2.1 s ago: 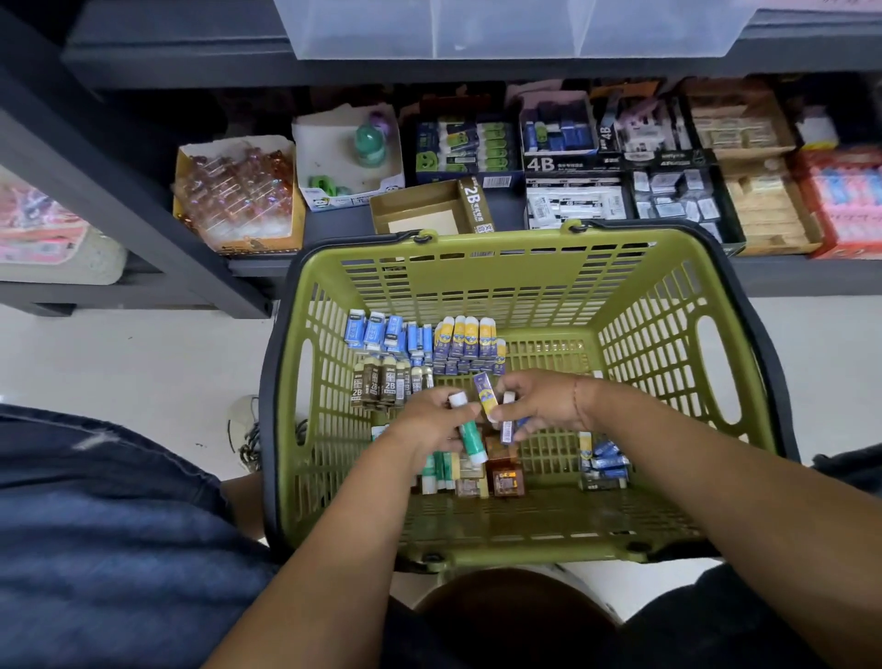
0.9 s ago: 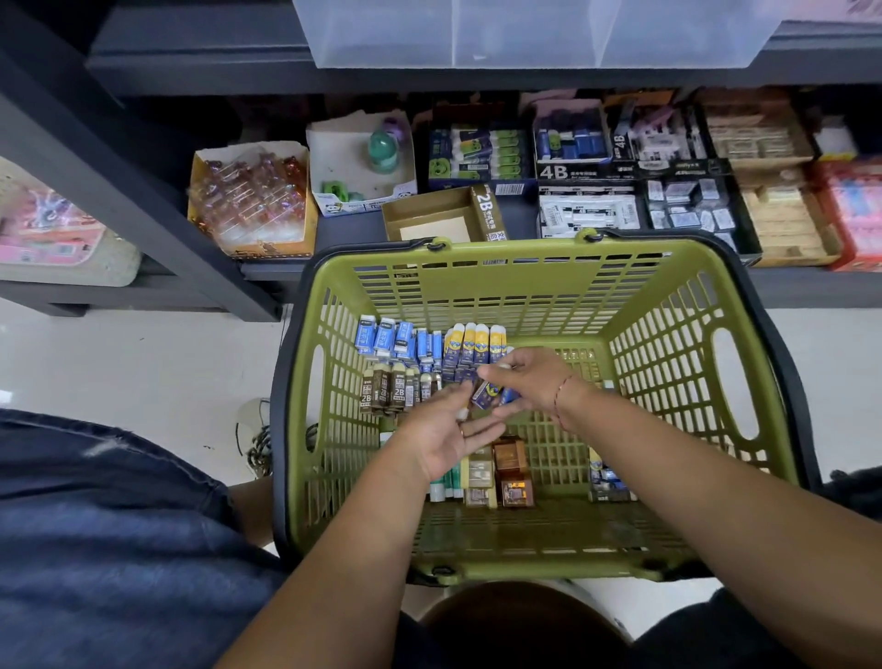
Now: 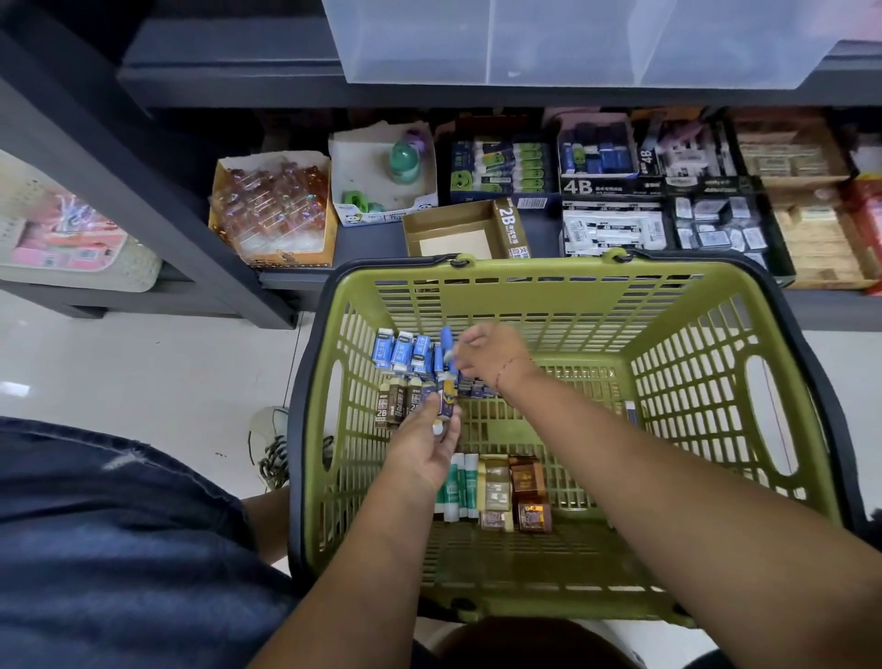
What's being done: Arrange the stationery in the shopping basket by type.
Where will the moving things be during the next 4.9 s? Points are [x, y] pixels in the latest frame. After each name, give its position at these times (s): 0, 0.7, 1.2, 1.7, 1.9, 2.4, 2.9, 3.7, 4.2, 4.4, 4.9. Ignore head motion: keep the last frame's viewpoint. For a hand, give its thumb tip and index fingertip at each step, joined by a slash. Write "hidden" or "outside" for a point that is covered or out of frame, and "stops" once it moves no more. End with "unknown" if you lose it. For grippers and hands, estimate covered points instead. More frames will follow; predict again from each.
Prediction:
yellow and purple eraser: [448, 396] [531, 356] [545, 370] [530, 377] stops
slim blue eraser: [448, 345] [457, 365] stops
yellow and purple eraser: [434, 412] [457, 417] [477, 358] stops
blue and white eraser: hidden hidden hidden hidden hidden hidden hidden hidden hidden [529, 398] [510, 367]
brown 2B eraser: hidden hidden hidden hidden hidden hidden hidden hidden hidden [497, 402] [438, 409]
blue and white eraser: hidden hidden hidden hidden hidden hidden hidden hidden [550, 433] [509, 425] [446, 426]
small blue eraser: hidden hidden hidden hidden hidden hidden [595, 504] [567, 493] stops
left hand: [444, 397]/[444, 397] [463, 402]/[468, 403] [476, 357]/[469, 355] [478, 359]/[470, 360] [503, 392]/[495, 394] [537, 470]/[530, 452] [529, 473]/[528, 453] [532, 473]/[530, 454] [545, 370]/[577, 389] [505, 367]/[535, 375] [447, 375]/[463, 383]
right hand: [457, 350]/[460, 346] [525, 351]/[539, 343] [541, 354]/[555, 354] [542, 381]/[544, 371] [588, 409]/[577, 399] [623, 504]/[601, 465] [618, 517]/[603, 485] [616, 536]/[611, 523] [546, 412]/[531, 405] [536, 404]/[516, 395] [521, 370]/[519, 359]

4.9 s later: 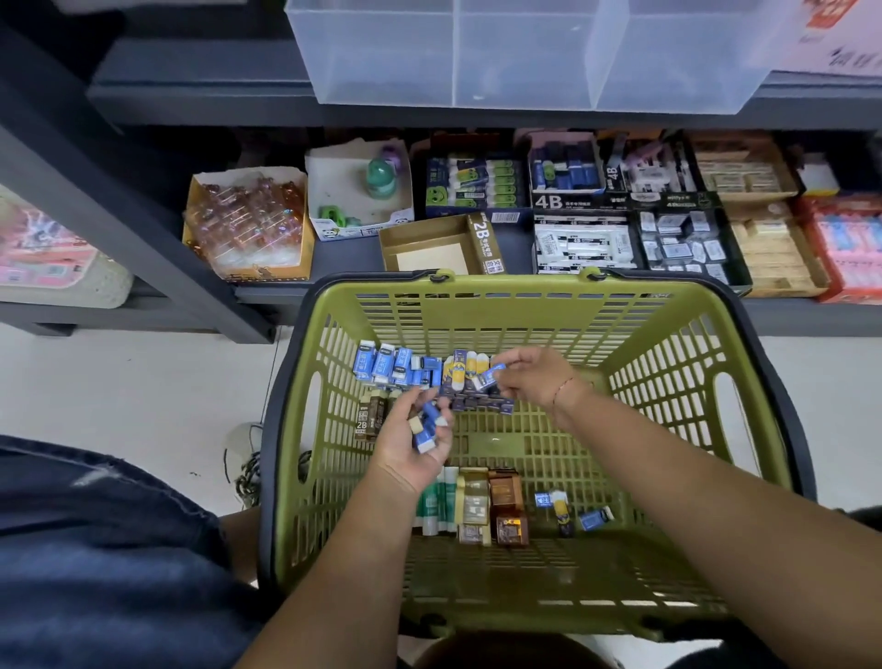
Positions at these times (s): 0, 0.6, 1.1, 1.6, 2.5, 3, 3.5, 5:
blue and white eraser: [487, 377] [406, 354] [400, 366] stops
brown 2B eraser: [416, 421] [396, 417] [407, 407] [428, 411] [419, 439] [423, 420] stops
blue and white eraser: [425, 437] [404, 445] [405, 434] [420, 464] [411, 481] [418, 476] [418, 475] [424, 407]
slim blue eraser: [434, 414] hidden hidden hidden hidden hidden hidden [392, 409]
left hand: [424, 386]/[441, 394] [372, 383]/[407, 395] [393, 381]/[412, 390] [407, 427]/[424, 435] [399, 448]/[415, 453] [404, 442]/[419, 450] [407, 441]/[421, 449] [425, 395]/[419, 401]
right hand: [497, 379]/[496, 369] [413, 361]/[417, 351] [422, 356]/[414, 348] [443, 410]/[440, 400] [433, 446]/[434, 439] [426, 435]/[432, 430] [438, 436]/[434, 419] [428, 414]/[436, 400]

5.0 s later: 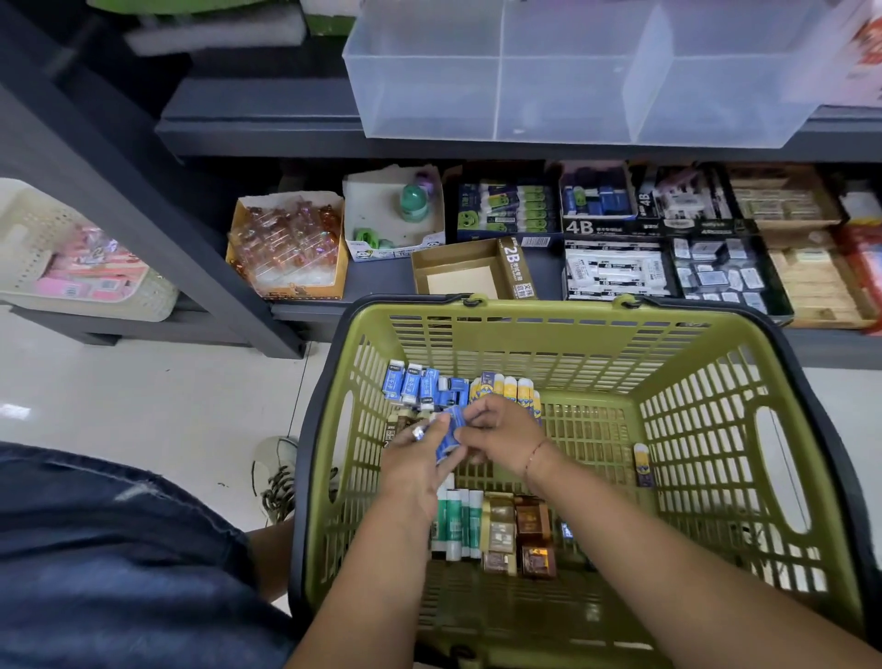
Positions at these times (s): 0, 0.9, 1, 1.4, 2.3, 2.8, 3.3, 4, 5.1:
blue and white eraser: [451, 429] [422, 388] [424, 385] [408, 375] stops
slim blue eraser: [420, 430] [403, 404] [405, 403] [398, 406] [437, 385] [441, 387] [445, 389] [440, 385] [449, 382]
left hand: [453, 418]/[447, 423] [428, 402]/[406, 402] [431, 398]/[406, 400] [410, 404]/[418, 411] [410, 430]/[423, 434] [440, 401]/[452, 401] [446, 402]/[444, 391] [447, 396]/[443, 390] [430, 404]/[437, 398]
right hand: [456, 436]/[464, 422] [437, 379]/[435, 387] [424, 387]/[424, 394] [416, 369]/[410, 371] [450, 378]/[448, 377] [450, 404]/[432, 386] [449, 401]/[439, 386] [453, 410]/[435, 407] [451, 390]/[454, 364]

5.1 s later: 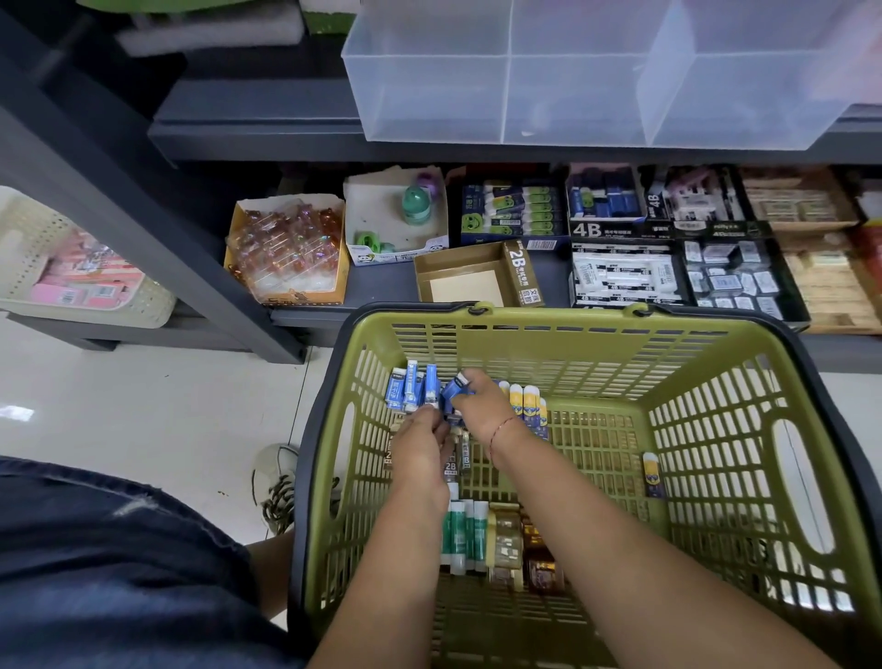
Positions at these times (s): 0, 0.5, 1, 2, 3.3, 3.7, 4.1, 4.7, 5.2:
yellow and purple eraser: [652, 473] [652, 473] [652, 473] [652, 473] [616, 497] [584, 537] [579, 502] [570, 445] [546, 440]
yellow and purple eraser: hidden hidden hidden [598, 558] [598, 558] hidden hidden hidden [514, 452]
blue and white eraser: hidden hidden hidden [633, 566] [597, 502] [566, 534] [567, 530] [576, 431] [527, 428]
small blue eraser: hidden hidden hidden [580, 544] [580, 544] [578, 527] [575, 509] [571, 479] hidden
left hand: [434, 414]/[441, 408] [426, 420]/[428, 413] [410, 428]/[417, 421] [551, 542]/[546, 499] [552, 541]/[544, 500] [554, 539]/[549, 510] [551, 541]/[548, 525] [548, 439]/[533, 428] [520, 407]/[543, 407]
right hand: [456, 399]/[458, 371] [457, 385]/[447, 378] [453, 385]/[449, 384] [647, 529]/[637, 523] [600, 513]/[601, 505] [579, 576]/[574, 543] [567, 551]/[574, 528] [556, 467]/[566, 458] [538, 441]/[522, 428]

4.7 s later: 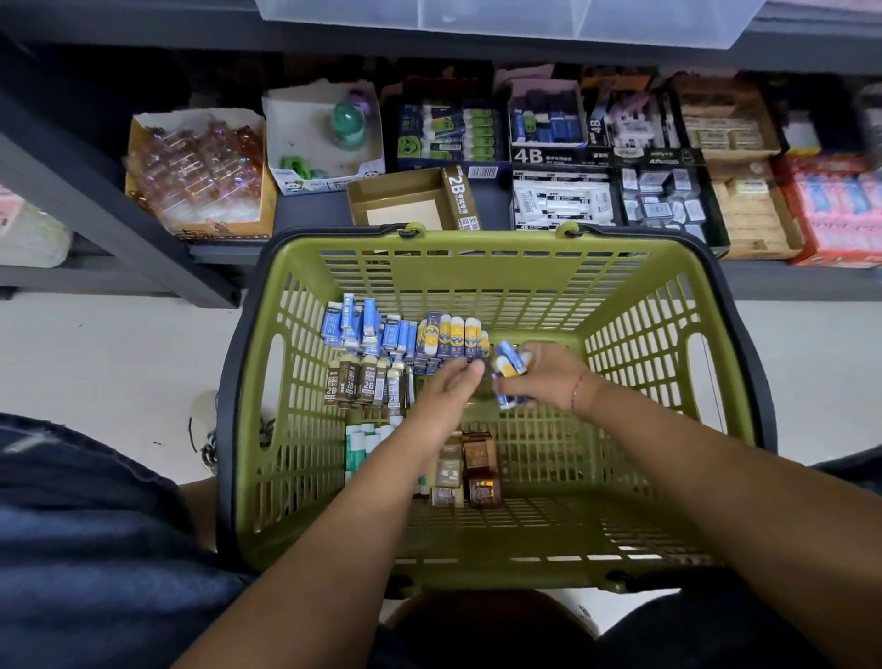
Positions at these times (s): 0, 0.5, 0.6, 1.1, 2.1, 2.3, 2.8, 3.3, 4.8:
yellow and purple eraser: [506, 368] [480, 362] [479, 361] [481, 336] hidden hidden hidden [470, 329] [470, 329]
yellow and purple eraser: hidden [451, 379] [449, 384] [412, 399] [429, 407] [428, 410] [423, 397] [421, 390] hidden
blue and white eraser: [513, 357] [463, 353] [461, 355] [412, 367] [437, 336] [396, 323] [385, 324] stops
small blue eraser: [506, 400] hidden hidden hidden hidden hidden hidden hidden [408, 349]
left hand: [484, 364]/[473, 358] [455, 332]/[479, 333] [457, 339]/[475, 343] [408, 350]/[419, 361] [431, 375]/[438, 373] [427, 384]/[432, 376] [426, 370]/[437, 375] [422, 373]/[432, 380] [405, 349]/[405, 345]
right hand: [494, 393]/[503, 383] [474, 365]/[459, 355] [477, 364]/[473, 365] [474, 332]/[485, 332] [437, 331]/[439, 335] [399, 321]/[401, 315] [411, 333]/[402, 338] [421, 414]/[411, 366] [408, 368]/[413, 364]

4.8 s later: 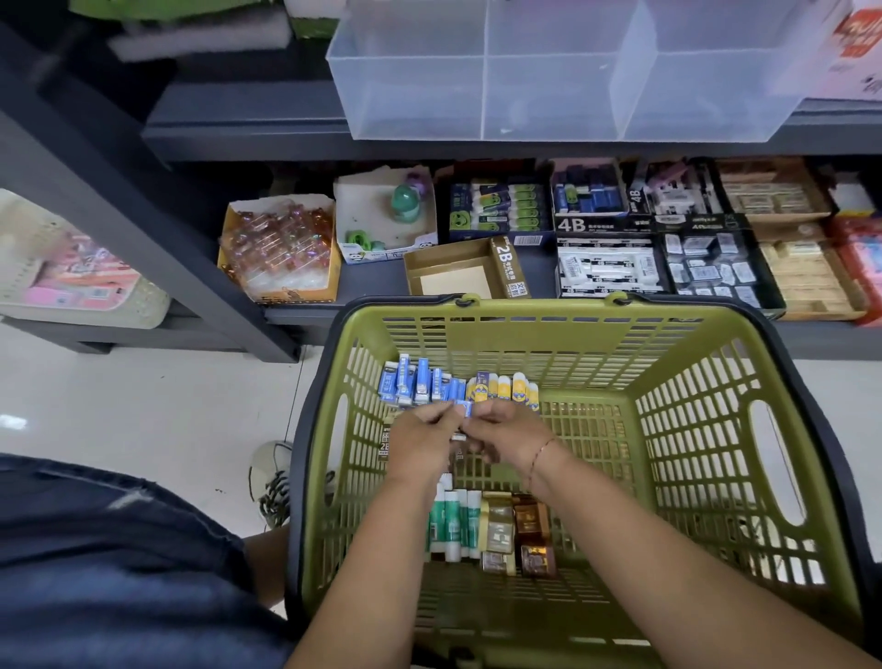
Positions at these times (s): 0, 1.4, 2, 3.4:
bunch of yellow and purple erasers: [506, 390] [504, 387] [515, 386] [544, 405]
left hand: [458, 409]/[456, 404] [337, 329]/[344, 352] [335, 330]/[342, 352] [318, 326]/[321, 322]
right hand: [460, 427]/[464, 423] [465, 382]/[538, 384] [477, 390]/[534, 395] [506, 409]/[540, 411]

